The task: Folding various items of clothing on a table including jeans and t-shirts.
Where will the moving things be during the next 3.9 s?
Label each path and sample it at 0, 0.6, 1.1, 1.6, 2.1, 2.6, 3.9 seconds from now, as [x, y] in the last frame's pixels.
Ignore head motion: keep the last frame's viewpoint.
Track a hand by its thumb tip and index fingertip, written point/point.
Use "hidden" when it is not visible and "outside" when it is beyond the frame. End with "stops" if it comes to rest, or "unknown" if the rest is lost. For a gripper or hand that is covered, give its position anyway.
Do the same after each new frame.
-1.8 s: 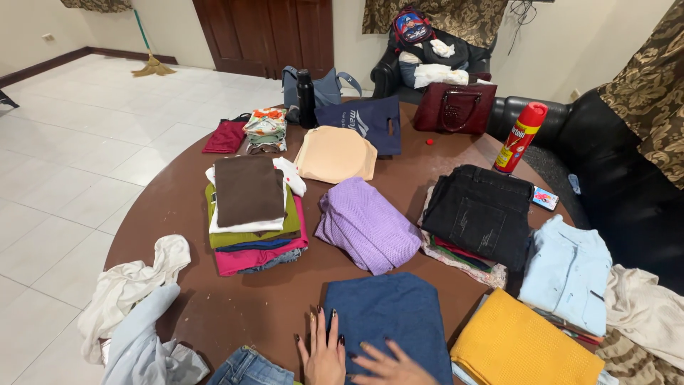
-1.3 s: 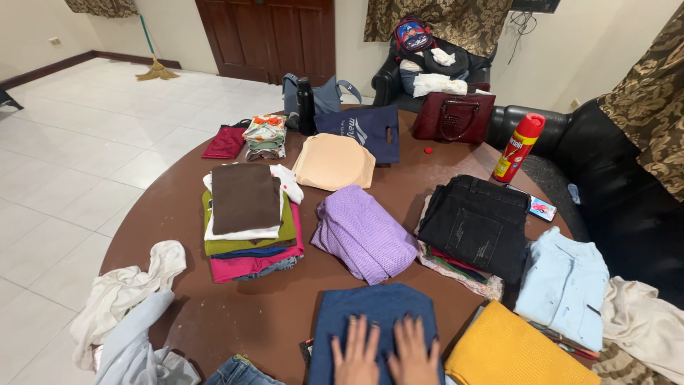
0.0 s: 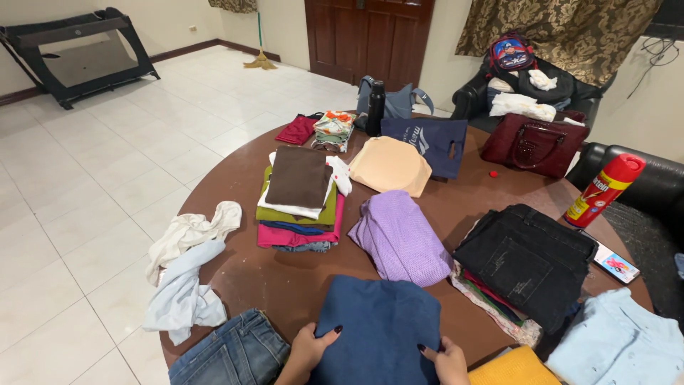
folded navy blue garment: [379, 332] [279, 217] stops
brown-topped stack of folded clothes: [300, 196] [300, 196] [306, 201] [308, 199] [339, 217] [368, 311] [353, 278]
left hand: [339, 329]/[328, 329] [272, 207]/[251, 206] [267, 195]/[282, 204] [267, 201]/[284, 203] [281, 217]/[298, 217] [313, 311]/[329, 313] [288, 295]/[297, 291]
right hand: [421, 346]/[425, 335] [372, 224]/[377, 220] [347, 203]/[338, 212] [340, 205]/[326, 211] [385, 231]/[374, 231] [411, 325]/[411, 310] [406, 310]/[392, 305]

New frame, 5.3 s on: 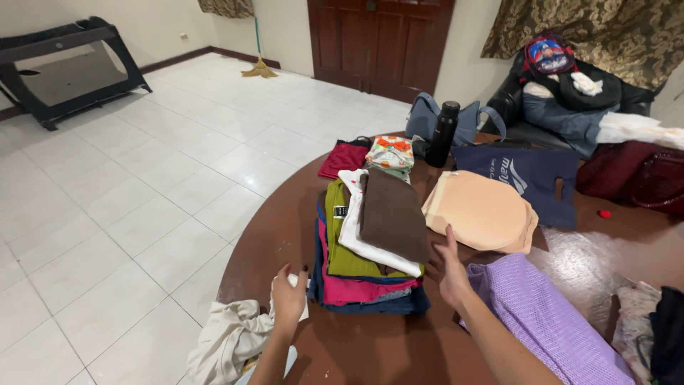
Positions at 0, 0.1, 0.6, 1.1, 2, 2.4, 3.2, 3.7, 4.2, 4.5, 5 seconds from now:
pale blue-gray shirt: [262, 369] [262, 369] [262, 369] outside [496, 379] outside outside outside outside outside outside
left hand: [304, 270]/[288, 263] [294, 282]/[277, 272] [360, 270]/[338, 244] [287, 363]/[246, 338] outside/[550, 382] outside outside outside outside outside outside
right hand: [439, 246]/[447, 227] [427, 237]/[432, 217] [377, 260]/[383, 216] [398, 300]/[411, 255] outside outside outside outside outside outside outside

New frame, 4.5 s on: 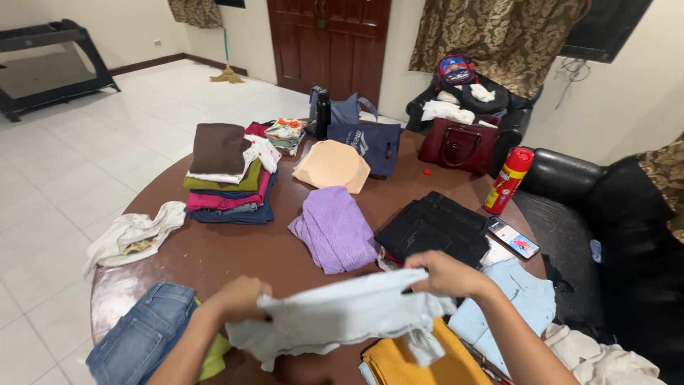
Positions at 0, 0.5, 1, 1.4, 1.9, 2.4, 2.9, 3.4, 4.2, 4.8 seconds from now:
pale blue-gray shirt: [342, 315] [302, 263] [310, 320] [310, 320] [311, 320] [320, 325] [323, 326] [331, 330] [315, 315] [329, 300]
left hand: [268, 320]/[269, 305] [235, 324]/[252, 307] [317, 346]/[314, 324] [291, 352]/[272, 324] [285, 374]/[293, 356] [290, 374]/[290, 366] [269, 335]/[264, 331] [250, 331]/[250, 332] [279, 368]/[287, 357] [233, 272]/[237, 263]
right hand: [410, 289]/[408, 280] [411, 276]/[403, 266] [342, 344]/[334, 320] [359, 327]/[351, 299] [365, 359]/[346, 328] [389, 344]/[381, 332] [372, 352]/[366, 347] [373, 370]/[368, 344] [388, 312]/[381, 302] [416, 225]/[412, 225]

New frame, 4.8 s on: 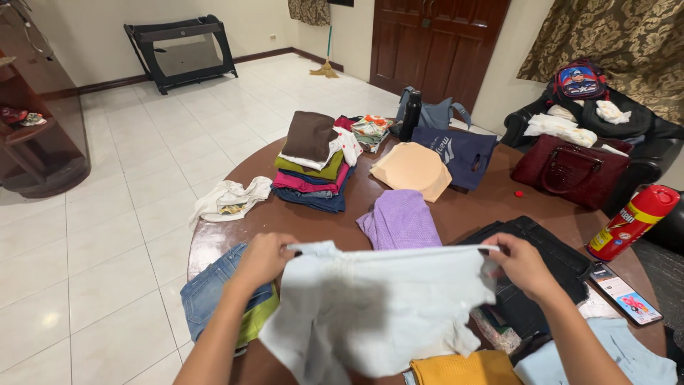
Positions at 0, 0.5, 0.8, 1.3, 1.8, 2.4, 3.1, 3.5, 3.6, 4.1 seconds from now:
pale blue-gray shirt: [376, 305] [364, 286] [364, 325] [367, 319] [362, 318] [361, 320] [359, 318] [359, 318] [359, 318] [366, 323]
left hand: [292, 253]/[297, 245] [283, 332]/[295, 322] [343, 367]/[343, 347] [345, 367]/[329, 329] [303, 372]/[311, 361] [295, 337]/[292, 332] [347, 349]/[338, 319] [325, 344]/[313, 311] [318, 333]/[308, 305] [321, 297]/[310, 289]
right hand: [488, 251]/[484, 250] [482, 332]/[475, 322] [413, 364]/[407, 340] [400, 372]/[402, 329] [431, 371]/[427, 357] [442, 336]/[441, 334] [359, 365]/[359, 331] [429, 332]/[423, 304] [433, 316]/[429, 296] [434, 303]/[435, 296]

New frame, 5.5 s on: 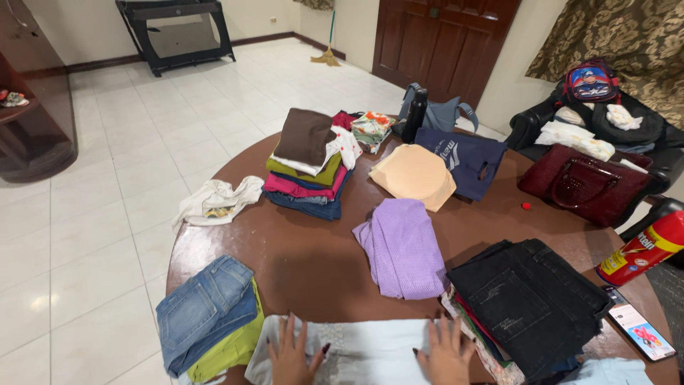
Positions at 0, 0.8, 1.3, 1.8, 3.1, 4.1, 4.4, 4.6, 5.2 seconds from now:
pale blue-gray shirt: [363, 351] [356, 350] [357, 348] [319, 351] stops
left hand: [327, 356]/[304, 316] [351, 345]/[338, 316] [351, 332]/[364, 322] [283, 355]/[322, 353] [286, 369]/[299, 330] [282, 364]/[300, 330] [287, 364]/[307, 331] [289, 364]/[308, 330] [287, 370]/[306, 335]
right hand: [415, 352]/[427, 317] [442, 350]/[465, 332] [441, 334]/[444, 325] [365, 368]/[368, 337] outside/[331, 351] [325, 383]/[349, 358] [325, 382]/[350, 352] [329, 384]/[352, 355] [343, 382]/[371, 362]

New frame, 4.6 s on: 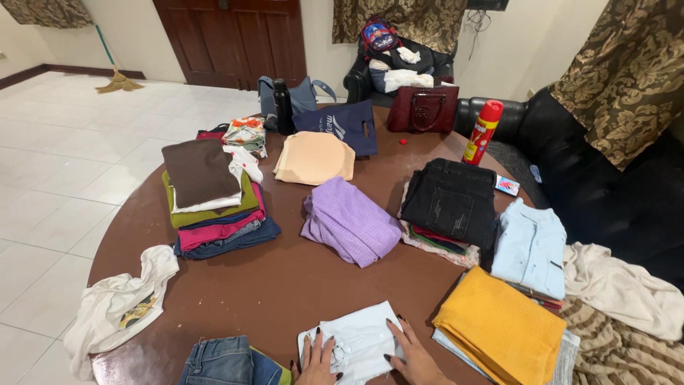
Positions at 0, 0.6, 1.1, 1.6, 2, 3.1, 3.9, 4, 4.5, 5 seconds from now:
pale blue-gray shirt: [356, 342] [356, 342] [364, 332] [363, 324] [360, 316] [379, 295] [384, 352] [384, 354] [381, 357] [394, 351]
left hand: [338, 377]/[332, 337] [344, 381]/[337, 341] [333, 329]/[352, 340] [336, 325]/[319, 309] [366, 343]/[354, 317] [374, 339]/[381, 315] [377, 384]/[369, 344] outside/[362, 350] [357, 380]/[327, 351] [364, 362]/[343, 342]
right hand: [389, 357]/[389, 321] [396, 346]/[402, 315] [392, 332]/[391, 317] [379, 366]/[378, 363] [375, 356]/[374, 323] [395, 322]/[394, 312] [400, 354]/[405, 320] [386, 373]/[384, 337] [410, 356]/[416, 337] [407, 358]/[400, 360]

